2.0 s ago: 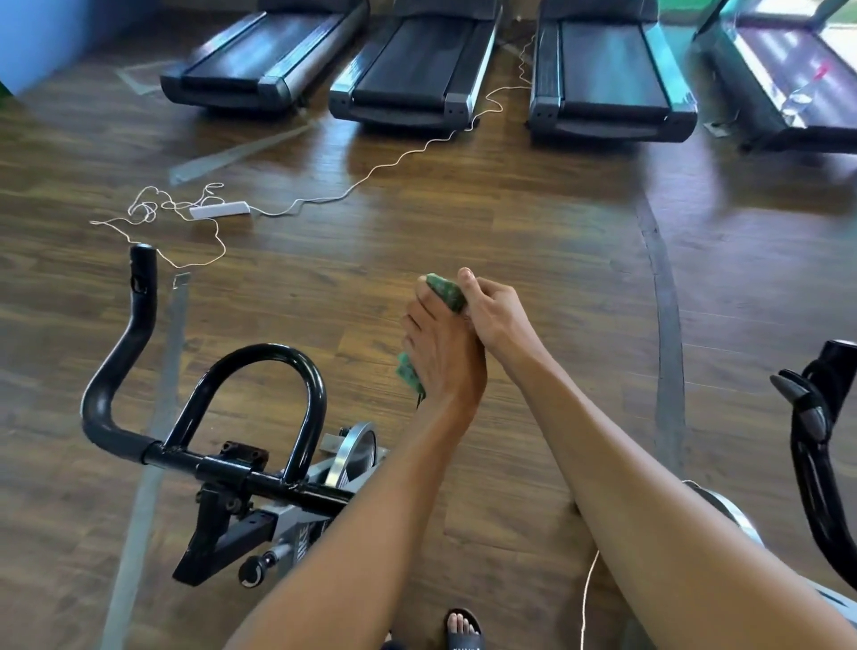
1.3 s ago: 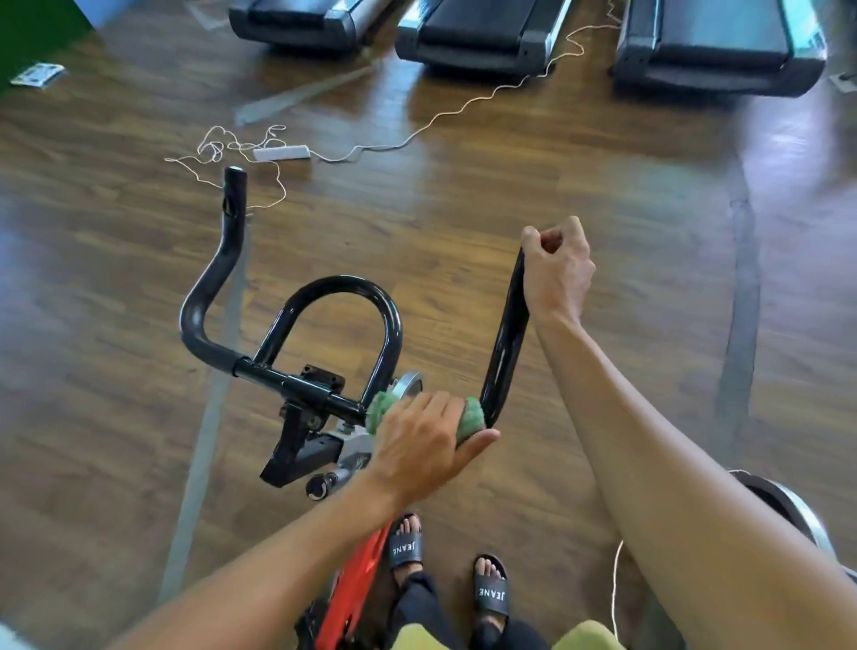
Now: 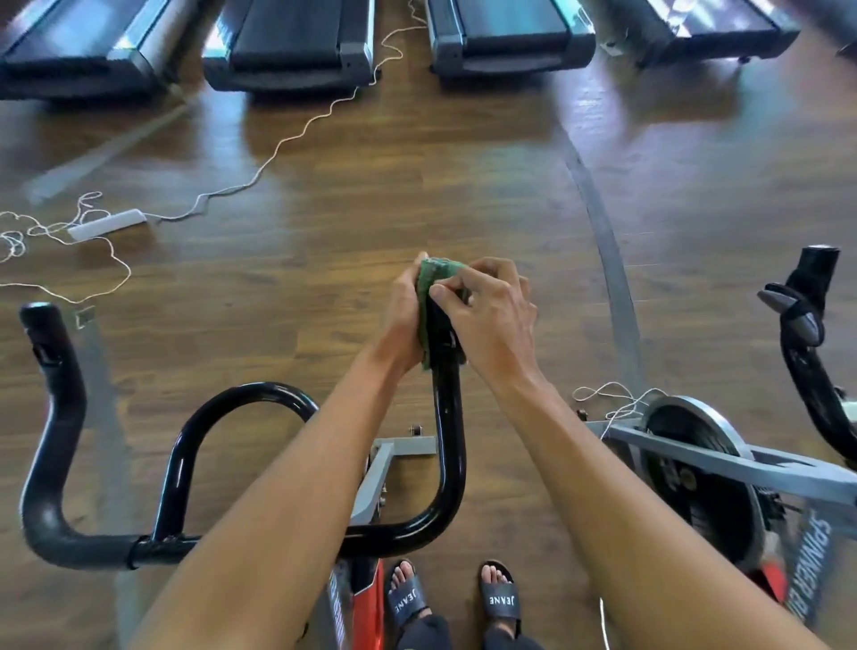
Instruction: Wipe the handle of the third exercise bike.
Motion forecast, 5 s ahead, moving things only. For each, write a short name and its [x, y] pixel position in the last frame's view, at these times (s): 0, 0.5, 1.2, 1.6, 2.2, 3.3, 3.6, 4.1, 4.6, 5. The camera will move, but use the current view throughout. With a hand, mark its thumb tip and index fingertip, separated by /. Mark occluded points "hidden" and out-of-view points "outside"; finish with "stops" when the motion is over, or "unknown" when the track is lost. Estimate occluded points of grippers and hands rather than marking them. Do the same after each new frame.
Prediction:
green cleaning cloth: [431, 288] [421, 294] [430, 281] [428, 342] [436, 478] [477, 351] [437, 316] [437, 328] [406, 516] [436, 527]
left hand: [420, 259]/[471, 279] [415, 283]/[461, 305] [408, 270]/[446, 280] [414, 333]/[444, 344] [454, 469]/[436, 499] [441, 253]/[438, 286] [432, 262]/[457, 288] [438, 268]/[458, 289] [450, 289]/[458, 294] [447, 288]/[456, 292]
right hand: [432, 285]/[436, 292] [433, 287]/[435, 293] [436, 279]/[432, 288] [441, 285]/[433, 292] [440, 283]/[434, 294] [492, 315]/[449, 305] [426, 328]/[466, 269] [426, 359]/[445, 301] [394, 546]/[407, 497] [434, 524]/[459, 478]

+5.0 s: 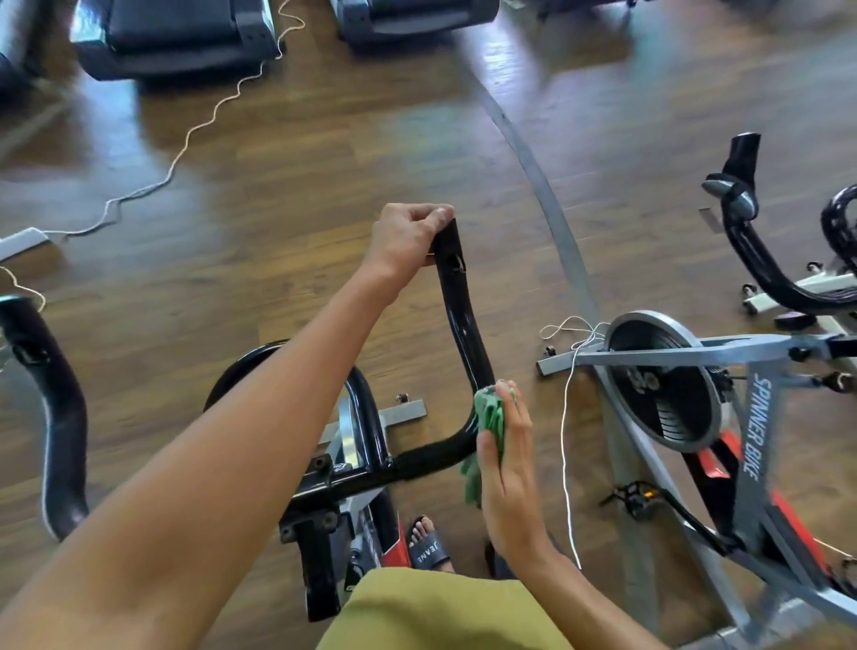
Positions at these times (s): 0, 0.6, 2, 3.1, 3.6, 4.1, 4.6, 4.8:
green cleaning cloth: [485, 429] [469, 303] [412, 484] [322, 499] [354, 486] [223, 546] [230, 542] [221, 544]
left hand: [448, 211]/[455, 216] [441, 218]/[438, 208] [429, 231]/[433, 222] [96, 508]/[35, 506] [61, 510]/[39, 512] [67, 512]/[40, 512] [69, 514]/[43, 509] [68, 510]/[35, 511]
right hand: [483, 426]/[494, 383] [461, 242]/[435, 262] [464, 445]/[424, 429] [344, 521]/[298, 487] [396, 491]/[329, 478] [244, 554]/[177, 551] [253, 561]/[195, 549] [241, 556]/[179, 540]

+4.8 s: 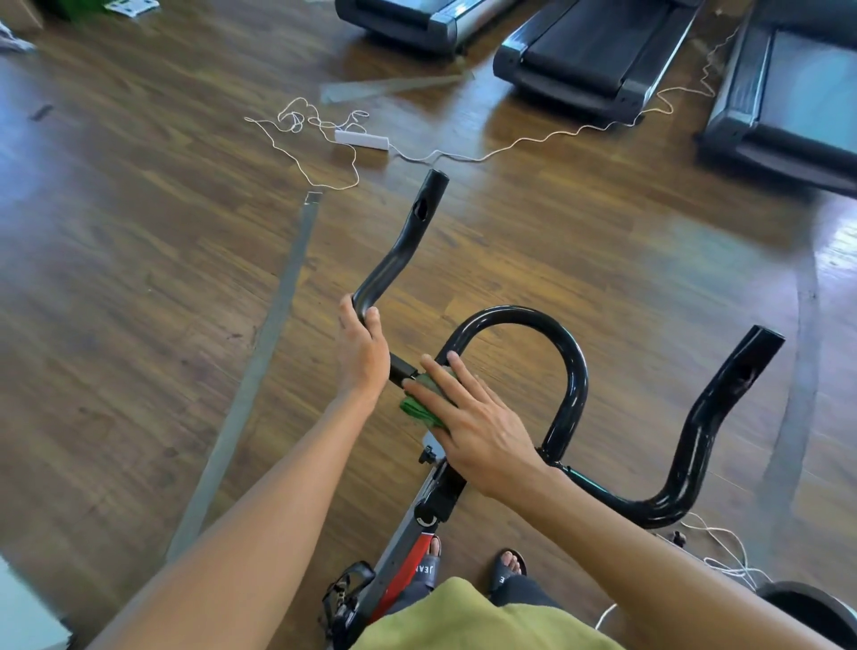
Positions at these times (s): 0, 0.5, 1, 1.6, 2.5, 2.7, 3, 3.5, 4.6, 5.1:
green cleaning cloth: [423, 402] [419, 396] [447, 414] [502, 444] [553, 406] [566, 378] [559, 329] [484, 324] [556, 436] [524, 320]
left hand: [370, 306]/[350, 292] [366, 311]/[350, 295] [366, 307]/[353, 291] [365, 308]/[353, 291] [382, 270]/[362, 275] [380, 268]/[363, 281] [383, 268]/[367, 284] stops
right hand: [427, 421]/[407, 376] [429, 407]/[401, 364] [454, 432]/[441, 384] [517, 465]/[496, 419] [533, 431]/[556, 396] [543, 395]/[581, 365] [544, 335]/[577, 315] [440, 334]/[446, 330] [586, 387]/[557, 397] [440, 295]/[453, 326]

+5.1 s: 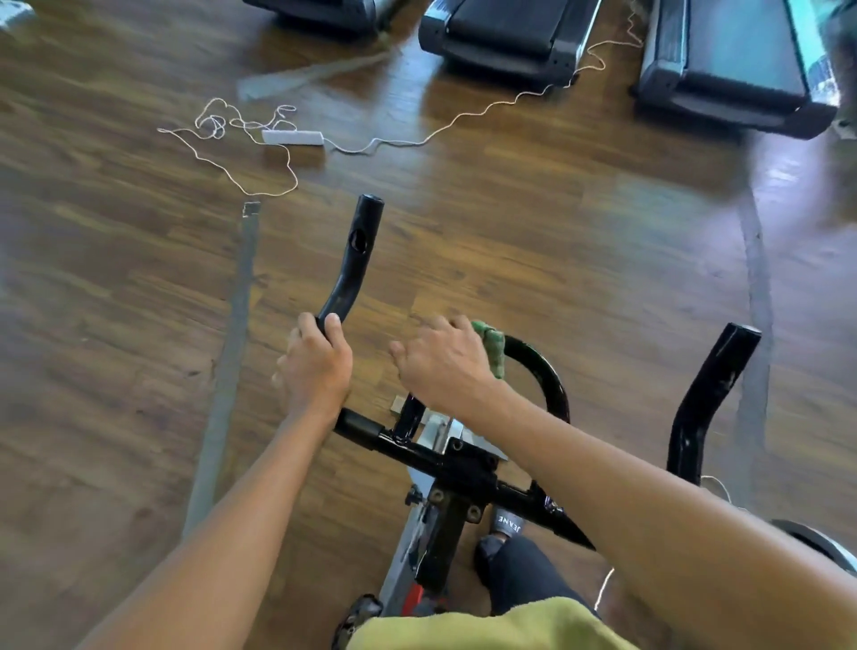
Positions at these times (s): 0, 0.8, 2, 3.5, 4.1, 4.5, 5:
green cleaning cloth: [490, 348] [426, 398] [531, 454] [508, 462] [517, 393] [398, 426] [421, 416]
right hand: [394, 339]/[415, 365] [393, 404]/[413, 409] [513, 463]/[509, 445] [505, 454]/[494, 451] [527, 371]/[519, 365] [407, 384]/[444, 391] [420, 392]/[408, 403]

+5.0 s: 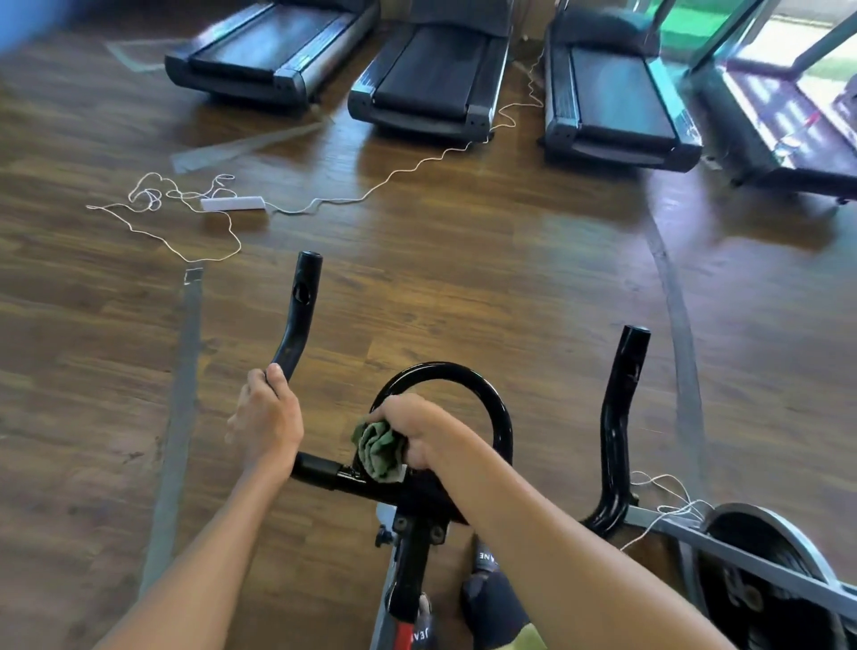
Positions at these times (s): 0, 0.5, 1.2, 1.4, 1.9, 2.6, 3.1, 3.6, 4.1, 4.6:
green cleaning cloth: [379, 449] [430, 425] [311, 528] [367, 493] [242, 415] [292, 304] [301, 287] [310, 249] [294, 330] [250, 403]
left hand: [265, 364]/[267, 382] [274, 360]/[258, 358] [267, 493]/[292, 503] [248, 471]/[312, 465] [205, 409]/[265, 421] [284, 279]/[315, 315] [321, 293]/[281, 280] [330, 259]/[283, 245] [307, 334]/[259, 319] [275, 396]/[222, 422]
right hand: [376, 425]/[366, 439] [409, 392]/[405, 405] [371, 351]/[381, 361] [381, 357]/[396, 380] [390, 362]/[401, 391] [384, 355]/[401, 379] [378, 351]/[399, 382] [382, 355]/[400, 381] [390, 357]/[400, 381] [387, 359]/[403, 386]

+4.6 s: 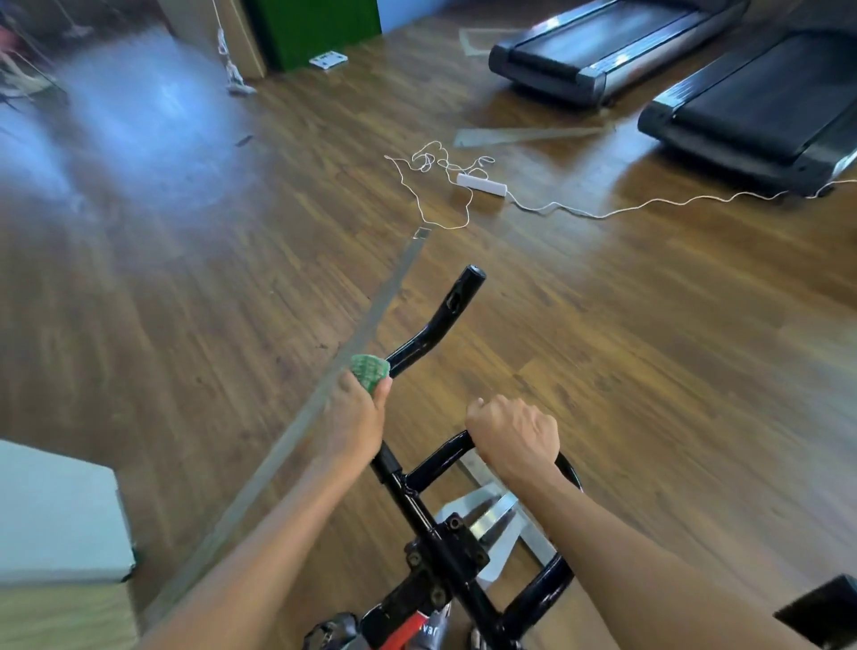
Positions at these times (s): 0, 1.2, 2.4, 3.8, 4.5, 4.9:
green cleaning cloth: [368, 371] [364, 391] [471, 328] [380, 390] [469, 349] [443, 336]
left hand: [386, 378]/[345, 373] [381, 397]/[335, 381] [485, 289]/[490, 284] [465, 272]/[470, 276] [461, 287]/[467, 276] [464, 282]/[452, 252]
right hand: [493, 404]/[493, 439] [502, 412]/[492, 437] [472, 302]/[469, 288] [363, 382]/[389, 407] [468, 317]/[471, 314] [472, 293]/[436, 297]

